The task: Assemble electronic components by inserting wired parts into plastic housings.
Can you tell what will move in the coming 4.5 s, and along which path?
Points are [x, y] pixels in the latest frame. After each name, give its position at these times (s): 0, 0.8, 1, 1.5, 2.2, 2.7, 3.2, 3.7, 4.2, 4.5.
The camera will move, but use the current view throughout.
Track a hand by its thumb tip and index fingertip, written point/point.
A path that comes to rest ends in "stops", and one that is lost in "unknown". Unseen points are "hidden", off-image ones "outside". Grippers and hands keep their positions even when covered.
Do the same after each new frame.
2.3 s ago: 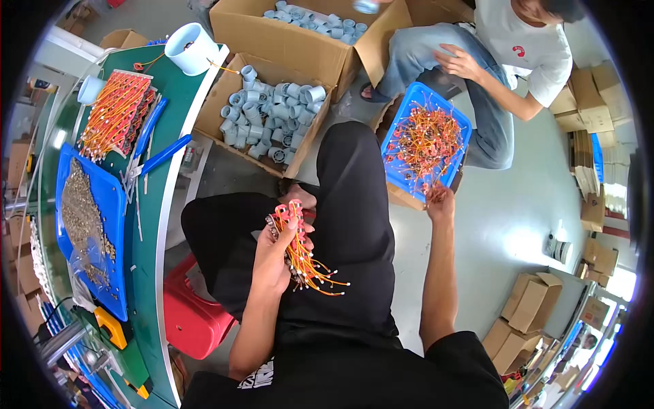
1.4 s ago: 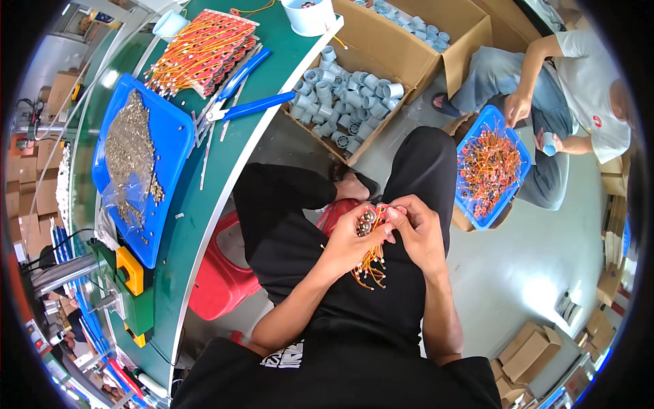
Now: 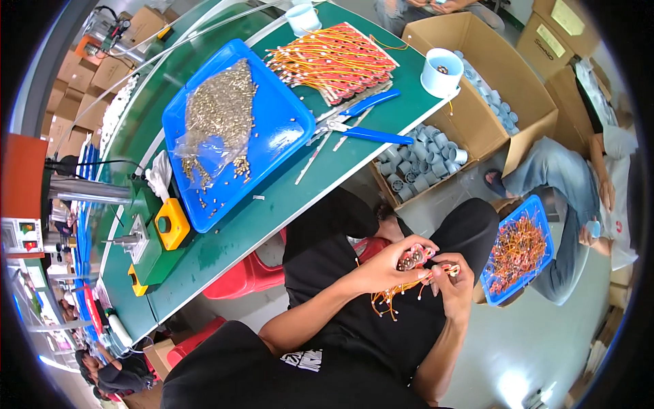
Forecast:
left hand: [428, 273]/[434, 249] [417, 263]/[420, 235] [417, 269]/[425, 240] [414, 271]/[425, 244] [425, 258]/[424, 236] [424, 249]/[423, 236] [430, 263]/[434, 251] [429, 265]/[428, 263] [428, 265]/[427, 255] [423, 260]/[426, 257]
right hand: [435, 267]/[437, 262] [437, 259]/[446, 255] [432, 258]/[431, 249] [417, 260]/[417, 259] [443, 249]/[430, 248] [461, 252]/[453, 254] [511, 253]/[522, 257] [432, 257]/[430, 257] [434, 255]/[433, 254] [433, 257]/[431, 248]

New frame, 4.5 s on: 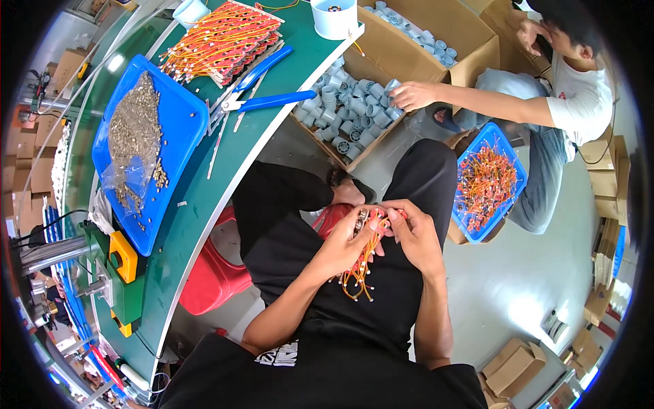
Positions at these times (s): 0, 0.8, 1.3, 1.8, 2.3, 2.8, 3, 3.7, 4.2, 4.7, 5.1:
bundle of red circuit boards with orange wires: [367, 239] [365, 234] [369, 231] [380, 237] [368, 253] [360, 242] [360, 245] [368, 244] [361, 237] [369, 225] [369, 228]
left hand: [377, 221]/[382, 216] [373, 229]/[366, 195] [372, 232]/[375, 206] [389, 237]/[389, 201] [389, 239]/[390, 214] [369, 215]/[372, 197] [371, 216]/[376, 204] [374, 211]/[383, 207] [362, 208]/[373, 198] [378, 209]/[381, 190] [366, 205]/[373, 188]
right hand: [388, 214]/[385, 205] [373, 224]/[371, 217] [376, 218]/[378, 214] [386, 213]/[376, 220] [392, 227]/[378, 234] [506, 207]/[500, 202] [502, 201]/[497, 199] [502, 205]/[496, 197] [372, 232]/[382, 223] [381, 218]/[387, 208] [386, 222]/[383, 217]

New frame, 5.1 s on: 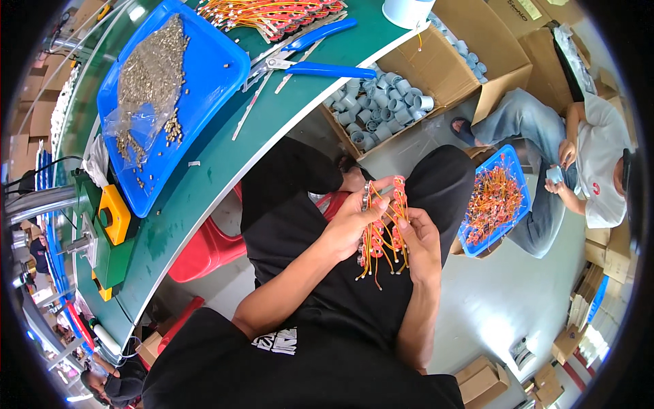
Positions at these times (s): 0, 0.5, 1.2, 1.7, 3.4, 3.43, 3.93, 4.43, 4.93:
bundle of red circuit boards with orange wires: [383, 223] [384, 220] [378, 241] [373, 239] [366, 256] [366, 256] [381, 236] [381, 226] hidden
left hand: [387, 199]/[394, 184] [387, 192]/[393, 174] [397, 230]/[402, 232] [388, 226]/[391, 226] [390, 241]/[393, 249] [390, 241]/[393, 248] [394, 227]/[393, 234] [399, 223]/[401, 216] [406, 219]/[402, 209]
right hand: [401, 220]/[397, 214] [387, 225]/[395, 215] [396, 219]/[399, 215] [390, 216]/[392, 215] [391, 225]/[386, 221] [392, 225]/[387, 222] [408, 207]/[414, 210] [408, 211]/[410, 211] [422, 201]/[411, 201]

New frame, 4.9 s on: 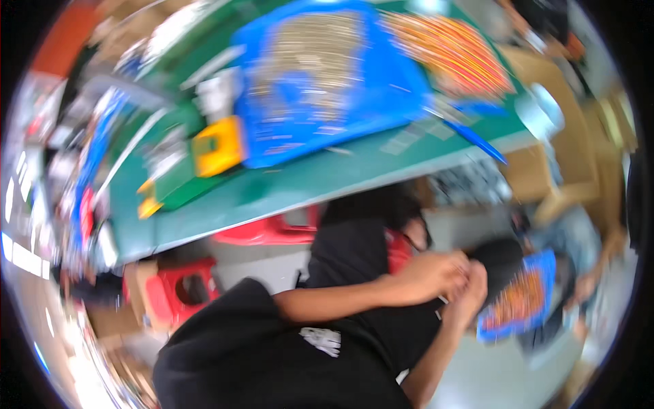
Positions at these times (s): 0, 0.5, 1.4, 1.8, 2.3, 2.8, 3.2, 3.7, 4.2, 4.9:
bundle of red circuit boards with orange wires: hidden hidden [415, 291] [418, 282] [416, 290] [422, 278] [425, 283] [427, 278] [433, 283] [424, 281]
left hand: [459, 278]/[459, 269] [456, 254]/[455, 239] [423, 262]/[431, 276] [426, 255]/[436, 264] [431, 285]/[438, 287] [434, 271]/[433, 269] [431, 278]/[425, 278] [432, 273]/[433, 275] [445, 288]/[434, 287] [437, 287]/[429, 288]
right hand: [474, 269]/[465, 266] [465, 228]/[456, 218] [488, 329]/[488, 327] [506, 323]/[500, 321] [432, 263]/[438, 261] [436, 253]/[444, 262] [431, 265]/[444, 267] [435, 267]/[443, 270] [453, 264]/[450, 273] [449, 265]/[448, 268]

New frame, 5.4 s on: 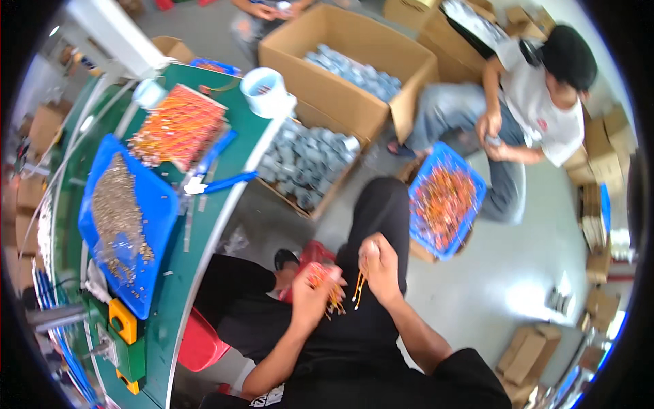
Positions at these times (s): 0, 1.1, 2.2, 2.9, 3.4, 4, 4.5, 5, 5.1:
bundle of red circuit boards with orange wires: [326, 283] [326, 279] [314, 266] [315, 265] [320, 269] [324, 270] [298, 266] [332, 267] [336, 270]
left hand: [335, 271]/[336, 272] [333, 268]/[339, 259] [315, 253]/[318, 243] [324, 265]/[318, 249] [326, 263]/[320, 252] [338, 267]/[334, 258] [294, 256]/[297, 245] [334, 264]/[341, 251] [342, 269]/[350, 257]
right hand: [368, 244]/[363, 254] [347, 258]/[350, 257] [355, 248]/[354, 256] [331, 260]/[332, 257] [335, 250]/[337, 254] [351, 240]/[341, 248] [449, 214]/[439, 212] [437, 227]/[434, 218] [391, 244]/[387, 230]

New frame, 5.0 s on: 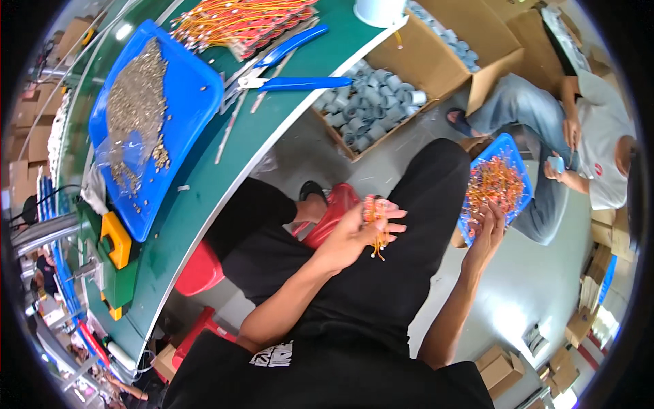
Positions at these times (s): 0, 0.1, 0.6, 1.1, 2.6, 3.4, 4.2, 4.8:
bundle of red circuit boards with orange wires: [377, 221] [380, 226] [371, 231] [368, 233] [358, 218] [382, 226] [376, 223] [371, 214]
left hand: [382, 219]/[390, 206] [389, 227]/[398, 215] [373, 220]/[377, 221] [378, 227]/[371, 221] [364, 214]/[355, 194] [381, 233]/[385, 217] [377, 208]/[386, 195] [372, 216]/[374, 196]
right hand: [485, 213]/[484, 203] [445, 216]/[444, 198] [379, 211]/[385, 209] [379, 214]/[383, 213] [365, 224]/[371, 211] [392, 199]/[379, 197] [477, 210]/[481, 203] [374, 205]/[371, 189]

